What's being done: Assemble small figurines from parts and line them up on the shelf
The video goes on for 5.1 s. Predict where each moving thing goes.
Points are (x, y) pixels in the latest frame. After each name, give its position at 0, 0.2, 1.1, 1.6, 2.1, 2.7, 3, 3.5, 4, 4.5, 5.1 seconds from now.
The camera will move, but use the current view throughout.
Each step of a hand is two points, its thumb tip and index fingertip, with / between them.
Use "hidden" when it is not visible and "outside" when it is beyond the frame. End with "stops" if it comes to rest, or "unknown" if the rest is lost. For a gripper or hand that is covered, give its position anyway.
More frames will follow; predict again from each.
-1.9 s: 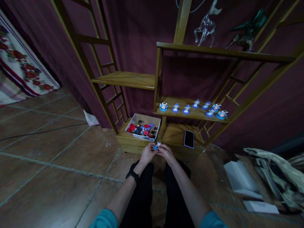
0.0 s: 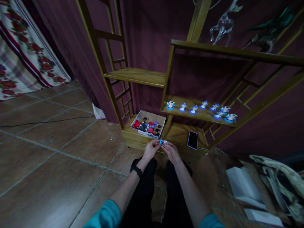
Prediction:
small figurine with blue base: (162, 142) (163, 142) (161, 144) (159, 143) (162, 144) (166, 144) (175, 138) (177, 91) (170, 98) stops
left hand: (161, 146)/(161, 142) (162, 147)/(163, 142) (160, 146)/(161, 144) (160, 147)/(160, 141) (162, 148)/(162, 143) (165, 149)/(162, 138) (159, 145)/(156, 137) (155, 144)/(155, 139) (153, 142)/(154, 141) (155, 142)/(156, 142) (155, 143)/(156, 143)
right hand: (165, 144)/(165, 142) (166, 144)/(166, 142) (162, 145)/(162, 142) (161, 145)/(161, 141) (162, 145)/(162, 143) (168, 144)/(167, 141) (178, 138)/(176, 135) (179, 91)/(178, 88) (170, 99)/(169, 96) (171, 99)/(169, 97) (172, 100)/(170, 97)

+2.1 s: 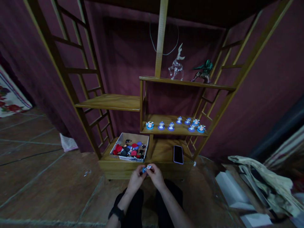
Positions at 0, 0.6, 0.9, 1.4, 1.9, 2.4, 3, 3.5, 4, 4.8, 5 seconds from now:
small figurine with blue base: (146, 168) (151, 168) (158, 160) (154, 113) (149, 119) stops
left hand: (147, 173)/(147, 167) (149, 174)/(146, 162) (142, 171)/(139, 162) (139, 170)/(138, 165) (137, 169)/(138, 167) (138, 168)/(140, 168) (138, 169)/(140, 169) (138, 170)/(140, 169) (138, 170)/(140, 169) stops
right hand: (147, 170)/(147, 167) (152, 168)/(151, 164) (160, 158)/(159, 156) (155, 113)/(154, 111) (150, 119)/(149, 117) (150, 120)/(149, 118) (152, 120)/(149, 118) (152, 124)/(150, 120) (152, 124)/(150, 121) (156, 116)/(153, 112) (155, 140)/(152, 138)

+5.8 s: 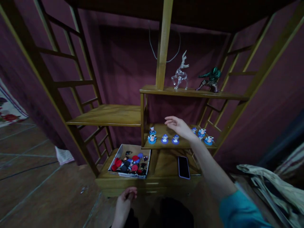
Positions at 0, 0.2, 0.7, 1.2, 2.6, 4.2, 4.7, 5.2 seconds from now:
left hand: (135, 193)/(135, 191) (135, 187)/(135, 186) (124, 167)/(123, 165) (124, 164)/(124, 162) (114, 164)/(115, 162) (145, 169)/(146, 168) (143, 169)/(144, 166) (132, 166)/(135, 162)
right hand: (167, 126)/(165, 121) (160, 129)/(157, 122) (154, 137)/(152, 132) (151, 136)/(152, 133) (142, 189)/(140, 187) unknown

